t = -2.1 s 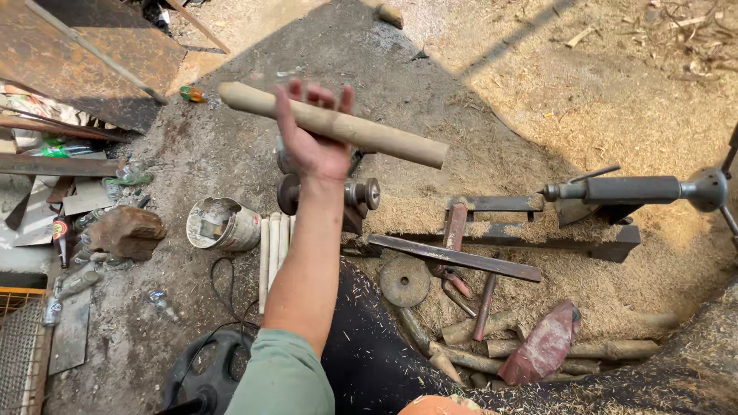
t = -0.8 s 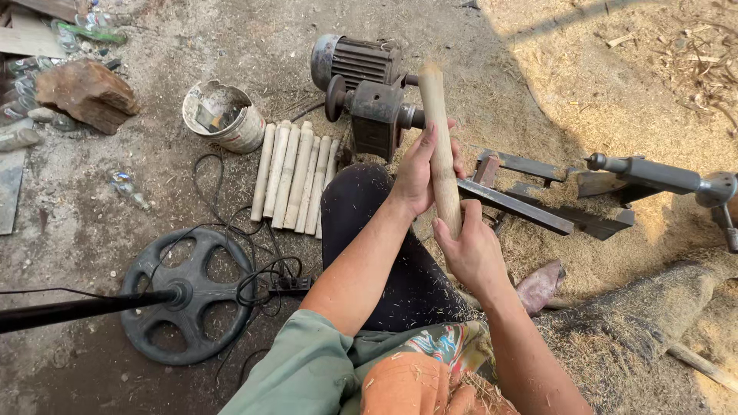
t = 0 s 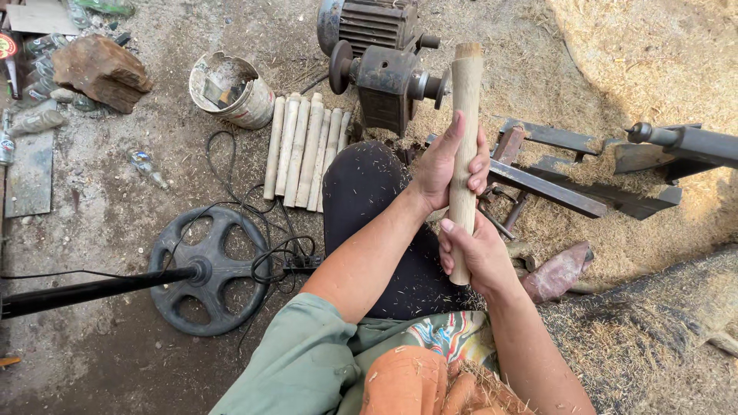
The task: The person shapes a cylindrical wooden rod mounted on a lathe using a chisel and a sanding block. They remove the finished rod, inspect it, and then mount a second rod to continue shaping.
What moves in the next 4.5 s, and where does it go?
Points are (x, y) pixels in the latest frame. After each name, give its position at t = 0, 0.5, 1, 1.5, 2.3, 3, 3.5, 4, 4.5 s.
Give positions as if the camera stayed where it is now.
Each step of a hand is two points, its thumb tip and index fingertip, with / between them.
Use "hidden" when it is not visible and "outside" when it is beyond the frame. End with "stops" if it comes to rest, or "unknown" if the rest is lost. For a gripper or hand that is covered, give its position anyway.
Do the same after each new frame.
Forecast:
smooth pale wooden rod: (465, 164) (506, 160) (543, 158) (556, 149) (504, 131) (303, 106) (292, 149) (301, 132) (395, 106)
left hand: (454, 117)/(480, 142) (481, 114)/(496, 135) (520, 132)/(536, 157) (542, 176)/(550, 184) (526, 159)/(517, 159) (368, 92)/(368, 100) (328, 175)/(312, 163) (335, 197)/(331, 171) (332, 158)/(304, 130)
right hand: (444, 222)/(447, 224) (504, 199)/(466, 208) (487, 217)/(480, 207) (495, 207)/(497, 208) (471, 208)/(485, 197) (475, 211)/(479, 195) (466, 208)/(466, 182) (460, 202)/(460, 178) (496, 279)/(498, 269)

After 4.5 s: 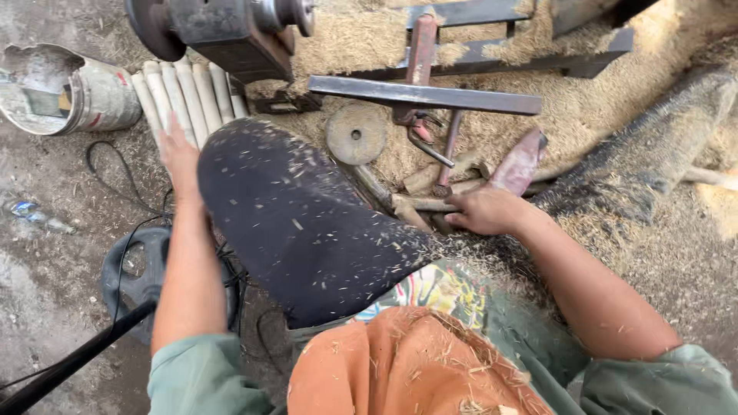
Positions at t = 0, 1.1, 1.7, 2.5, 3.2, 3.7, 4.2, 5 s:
rough bamboo rod with nodes: hidden (599, 164) (499, 27) outside (455, 12) (443, 16) (433, 1) outside
left hand: (222, 130)/(168, 104) (461, 5)/outside (496, 16)/(496, 17) outside outside/(418, 3) outside/(403, 17) outside outside
right hand: (447, 220)/(448, 205) (556, 184)/(557, 161) (547, 77)/(568, 17) (573, 57)/(577, 35) (514, 84)/(529, 63) (504, 86)/(516, 66) (700, 52)/(668, 57) outside

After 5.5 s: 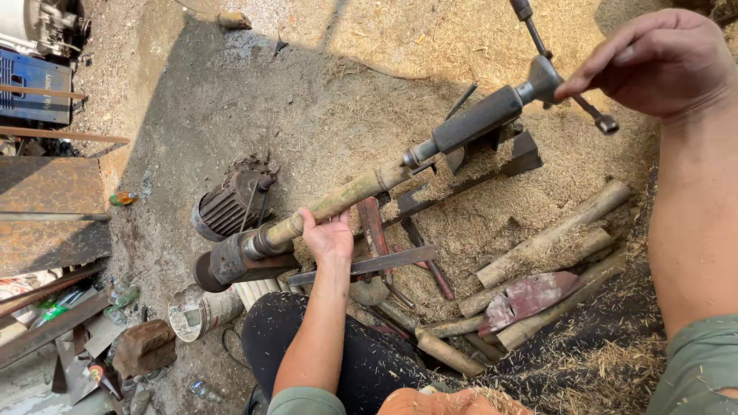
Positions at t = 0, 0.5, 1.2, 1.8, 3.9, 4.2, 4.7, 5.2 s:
metal tailstock handwheel with spokes: (545, 80) (565, 92) (555, 97) (554, 86) hidden (548, 95) (549, 87) (552, 79)
left hand: (299, 211)/(314, 198) (300, 210)/(316, 198) (302, 209)/(317, 199) (293, 209)/(311, 195) (287, 219)/(303, 200) (287, 220)/(305, 202) (287, 217)/(307, 200) (286, 214)/(312, 198)
right hand: (602, 59)/(577, 70) (615, 85)/(595, 103) (571, 98)/(553, 104) (587, 64)/(559, 54) unknown

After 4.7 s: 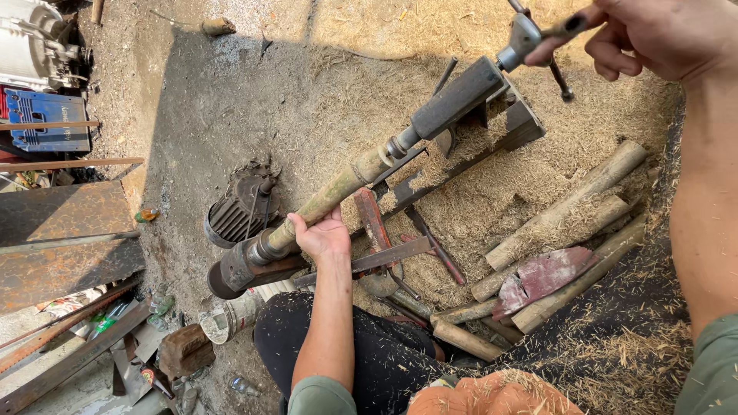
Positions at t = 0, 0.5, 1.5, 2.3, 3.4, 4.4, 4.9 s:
rough bamboo rod with nodes: (327, 198) (329, 195) (345, 223) stops
metal tailstock handwheel with spokes: (525, 38) (529, 28) (508, 44) (567, 76) hidden (547, 53) (585, 51)
left hand: (287, 217)/(305, 197) (285, 214)/(309, 195) (414, 277)/(398, 248) (446, 268)/(433, 263) (438, 249)/(425, 242) (449, 255)/(426, 237) (469, 258)/(447, 241)
right hand: outside outside/(547, 16) outside (617, 91)/(627, 114) (701, 294)/(705, 305) (559, 100)/(572, 102) (613, 45)/(602, 48)

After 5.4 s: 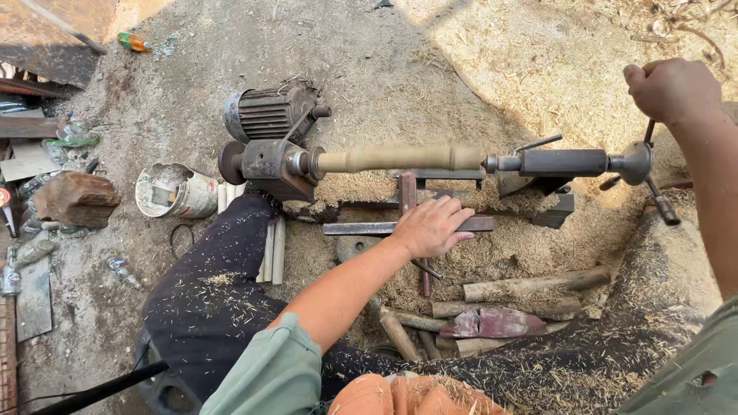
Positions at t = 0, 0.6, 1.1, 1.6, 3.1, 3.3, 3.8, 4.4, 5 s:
metal tailstock handwheel with spokes: (634, 163) (647, 158) (637, 157) hidden (645, 166) (644, 175) (646, 172) (662, 190) (654, 174)
left hand: (470, 237)/(469, 212) (467, 228)/(462, 212) (467, 227)/(460, 213) (460, 234)/(454, 219) (461, 225)/(453, 212) (462, 228)/(454, 215) (460, 225)/(452, 212) (458, 230)/(453, 216) (463, 231)/(458, 218)
right hand: (632, 72)/(640, 88) (642, 191)/(627, 214) (629, 116)/(642, 118) (580, 114)/(592, 132) (665, 188)/(647, 224) (648, 109)/(650, 136) (630, 173)/(615, 195) (602, 114)/(618, 128) (681, 200)/(660, 215)

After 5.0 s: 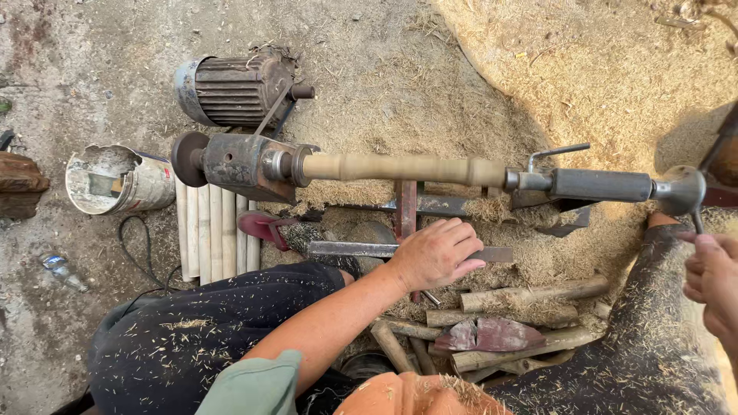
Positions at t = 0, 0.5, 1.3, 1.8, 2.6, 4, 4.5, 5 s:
metal tailstock handwheel with spokes: (681, 190) (689, 200) (693, 185) (708, 194) (699, 202) (684, 195) (670, 203) (701, 201)
left hand: (481, 268)/(475, 251) (487, 272)/(481, 254) (488, 267)/(481, 248) (490, 278)/(484, 258) (490, 292)/(482, 271) (482, 288)/(476, 265) (478, 295)/(471, 274) (482, 290)/(475, 265)
right hand: (716, 228)/(690, 241) (682, 85)/(689, 93) (686, 189)/(663, 221) outside (623, 137)/(639, 160) (693, 98)/(717, 113) (618, 152)/(620, 177) (707, 230)/(690, 231)

